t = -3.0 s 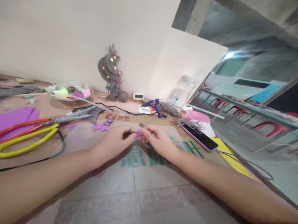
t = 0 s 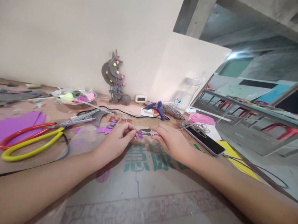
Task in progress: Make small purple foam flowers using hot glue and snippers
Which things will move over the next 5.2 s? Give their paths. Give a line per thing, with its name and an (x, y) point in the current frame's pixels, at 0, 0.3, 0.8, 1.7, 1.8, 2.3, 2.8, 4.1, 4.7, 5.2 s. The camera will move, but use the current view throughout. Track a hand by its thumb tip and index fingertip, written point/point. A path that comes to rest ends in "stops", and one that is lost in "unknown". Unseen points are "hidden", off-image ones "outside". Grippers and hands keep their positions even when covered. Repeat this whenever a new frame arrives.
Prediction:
small purple foam flower: (139, 135) (139, 137) (140, 138) (134, 142) (135, 143) (134, 144) (140, 142) (146, 132) (145, 133) (144, 135)
pink thread snippers: (149, 132) (148, 134) (147, 135) (150, 139) (147, 142) (145, 143) (152, 140) (158, 132) (156, 133) (155, 134)
right hand: (154, 137)/(151, 130) (153, 138)/(150, 132) (153, 138)/(150, 134) (150, 141)/(149, 143) (146, 144)/(145, 147) (141, 144)/(138, 145) (146, 142)/(147, 143) (150, 132)/(151, 134) (149, 133)/(150, 135) (148, 134)/(149, 135)

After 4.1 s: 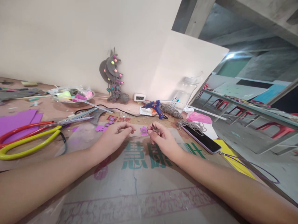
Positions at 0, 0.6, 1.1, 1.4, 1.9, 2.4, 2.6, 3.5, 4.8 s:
pink thread snippers: (156, 130) (154, 131) (153, 132) (152, 132) (151, 133) (150, 134) (150, 133) stops
left hand: (133, 129)/(135, 132) (131, 130)/(133, 129) (131, 130)/(133, 128) (132, 132)/(132, 128) (134, 133)/(135, 130) (140, 134)/(141, 131) (140, 136)/(140, 138) (134, 132)/(135, 127) (127, 130)/(131, 130)
right hand: (148, 130)/(149, 132) (147, 132)/(148, 133) (146, 132)/(147, 134) (146, 133)/(146, 134) (144, 133)/(146, 136) (142, 136)/(144, 137) (144, 133)/(145, 135) stops

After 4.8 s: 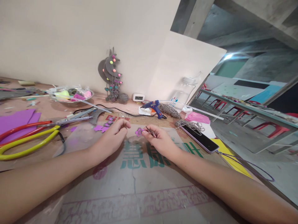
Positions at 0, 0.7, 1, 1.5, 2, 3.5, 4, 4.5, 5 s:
small purple foam flower: (139, 132) (138, 133) (139, 132) (137, 129) (136, 127) (136, 127) (134, 127) stops
pink thread snippers: (150, 132) (150, 133) (150, 133) (143, 123) stops
blue hot glue gun: (154, 107) (154, 107) (154, 107) (154, 107) (154, 107) (158, 102) (159, 112) (161, 131) (159, 131)
left hand: (126, 130)/(130, 129) (135, 131)/(137, 129) (138, 133)/(136, 140) (135, 130)/(136, 132) (133, 127)/(133, 130) (134, 127)/(134, 130) (134, 126)/(131, 131) (131, 128)/(129, 132) (131, 129)/(130, 132)
right hand: (142, 131)/(143, 136) (142, 132)/(143, 137) (142, 133)/(142, 135) (151, 124)/(149, 117) (144, 138)/(145, 140) (155, 108)/(156, 111) unknown

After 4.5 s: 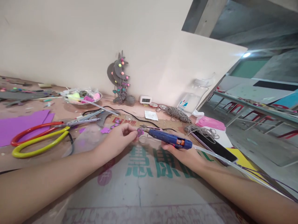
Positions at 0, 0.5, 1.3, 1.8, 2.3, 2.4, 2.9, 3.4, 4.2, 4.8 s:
right hand: (163, 145)/(164, 144) (161, 144)/(165, 145) (161, 144)/(163, 143) (162, 143)/(163, 143) (161, 144)/(163, 143) (161, 143)/(163, 143) (162, 143)/(163, 141) (162, 142)/(161, 139) (162, 142)/(162, 140) (161, 144)/(161, 142)

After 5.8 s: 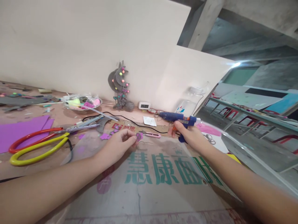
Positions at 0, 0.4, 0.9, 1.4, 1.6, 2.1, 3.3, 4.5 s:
small purple foam flower: (139, 136) (140, 137) (139, 137) (137, 134) (135, 131) (138, 133) (141, 140) (135, 132)
blue hot glue gun: (177, 119) (160, 115) stops
short piece of twine: (146, 144) (146, 144) (146, 144) (146, 144) (146, 144) (148, 138) (154, 134) (153, 142)
left hand: (138, 137)/(136, 141) (138, 138)/(136, 141) (139, 136)/(136, 141) (136, 135)/(135, 139) (136, 131)/(133, 134) (138, 133)/(135, 136) (140, 139)/(140, 143) (134, 130)/(133, 136)
right hand: (173, 121)/(169, 132) (159, 117)/(161, 119) (165, 123)/(166, 121) (147, 149)/(143, 144) (146, 150)/(144, 145) (154, 136)/(153, 136) (168, 121)/(165, 128) (151, 137)/(152, 140)

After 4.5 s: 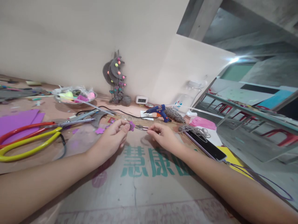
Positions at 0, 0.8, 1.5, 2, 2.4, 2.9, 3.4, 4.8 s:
small purple foam flower: (131, 126) (133, 128) (134, 129) (138, 134) (144, 152) (145, 154) (145, 150) (144, 146)
short piece of twine: (150, 136) (148, 140) (146, 141) (145, 142) (146, 142) (145, 142) hidden (149, 136)
left hand: (131, 124)/(130, 130) (132, 126)/(131, 131) (133, 127)/(131, 132) (138, 133)/(136, 138) (144, 149)/(142, 155) (145, 152)/(144, 156) (144, 148)/(144, 150) (143, 144)/(143, 150)
right hand: (149, 131)/(149, 134) (150, 161)/(152, 165) (149, 140)/(141, 140) (150, 137)/(147, 140) (147, 137)/(145, 139) (146, 138)/(144, 137) (152, 129)/(149, 125) (163, 114)/(166, 115)

